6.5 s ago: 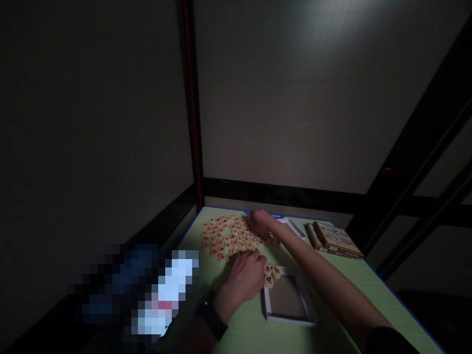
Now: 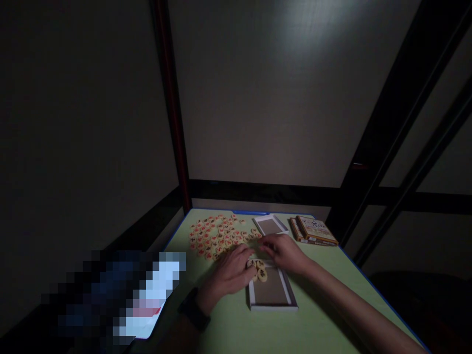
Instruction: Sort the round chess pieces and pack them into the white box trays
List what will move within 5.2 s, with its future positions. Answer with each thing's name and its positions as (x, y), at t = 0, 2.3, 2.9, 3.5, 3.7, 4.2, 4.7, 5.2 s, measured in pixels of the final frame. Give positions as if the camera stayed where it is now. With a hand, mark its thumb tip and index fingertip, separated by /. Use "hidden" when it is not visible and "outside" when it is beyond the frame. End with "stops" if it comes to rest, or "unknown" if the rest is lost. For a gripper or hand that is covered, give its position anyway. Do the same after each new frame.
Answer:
round wooden chess piece with black cross-shaped character: hidden (253, 240) (254, 254) (256, 255) (257, 254) (257, 260) (258, 267) (260, 275)
right hand: (261, 247)/(256, 246) (254, 244)/(251, 234) (259, 259)/(253, 249) (257, 261)/(254, 252) (258, 261)/(256, 251) (257, 268)/(254, 259) (259, 296)/(251, 292) (258, 287)/(253, 278)

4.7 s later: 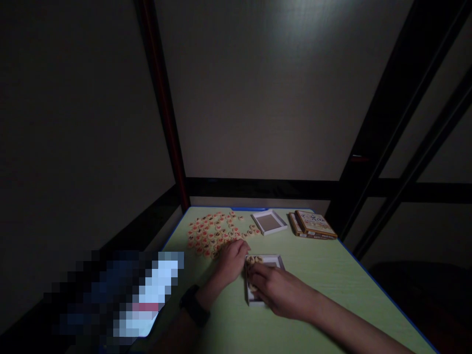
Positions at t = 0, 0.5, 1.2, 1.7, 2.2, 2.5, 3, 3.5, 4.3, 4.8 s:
round wooden chess piece with black cross-shaped character: (257, 263) (258, 270) (252, 281) stops
left hand: (244, 245)/(248, 253) (245, 245)/(247, 255) (246, 248)/(250, 255) (245, 248)/(249, 256) (245, 248)/(249, 257) (247, 248)/(249, 257) (263, 287)/(260, 252) (258, 288)/(261, 253) (258, 286)/(259, 264) (257, 269)/(256, 261)
right hand: (258, 291)/(250, 288) (256, 283)/(252, 274) (254, 290)/(247, 279) (261, 287)/(247, 278) (264, 280)/(252, 271) (267, 251)/(260, 247) (271, 249)/(261, 244) (269, 251)/(261, 249) (268, 257)/(259, 257) (271, 248)/(263, 245)

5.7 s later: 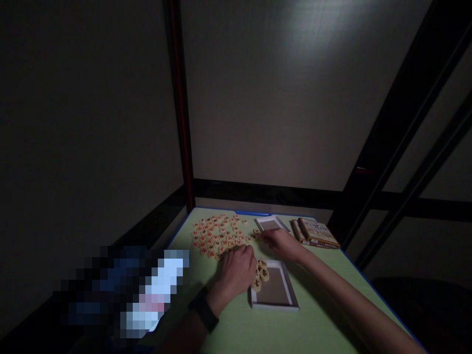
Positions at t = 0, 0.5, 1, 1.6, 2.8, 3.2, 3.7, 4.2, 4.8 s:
round wooden chess piece: hidden hidden hidden hidden hidden hidden hidden (279, 278) (274, 286)
right hand: (268, 240)/(262, 244) (263, 233)/(255, 233) (262, 230)/(256, 230) (262, 232)/(257, 234) (235, 229)/(236, 228) (235, 230)/(233, 227) (260, 248)/(258, 248) (279, 289)/(274, 283) (277, 296)/(269, 288)

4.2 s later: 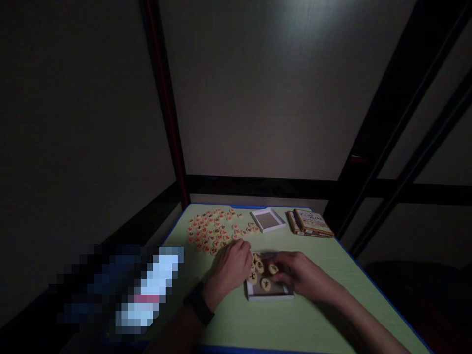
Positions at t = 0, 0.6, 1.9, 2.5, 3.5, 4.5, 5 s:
round wooden chess piece: (274, 268) (269, 277) (276, 270) hidden (278, 258) (271, 266) (272, 266)
left hand: (248, 252)/(251, 254) (247, 251)/(252, 252) (261, 277)/(265, 282) (257, 309)/(255, 260) (267, 287)/(261, 259) (267, 290)/(261, 261) (264, 292)/(258, 261)
right hand: (274, 280)/(268, 274) (272, 286)/(264, 279) (287, 279)/(275, 281) (268, 287)/(255, 278) (279, 262)/(272, 258) (273, 270)/(267, 265) (264, 270)/(262, 273)

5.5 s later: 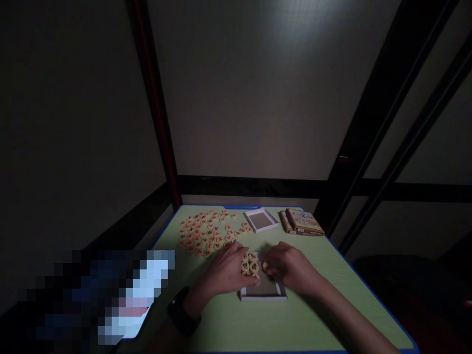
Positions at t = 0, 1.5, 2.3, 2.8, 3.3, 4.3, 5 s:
left hand: (254, 283)/(250, 259) (240, 251)/(246, 249) unknown
right hand: (271, 268)/(265, 266) (255, 285)/(248, 275) (257, 280)/(251, 276) (231, 223)/(230, 228) (220, 213)/(217, 217) (199, 220)/(197, 225) (231, 218)/(226, 223)

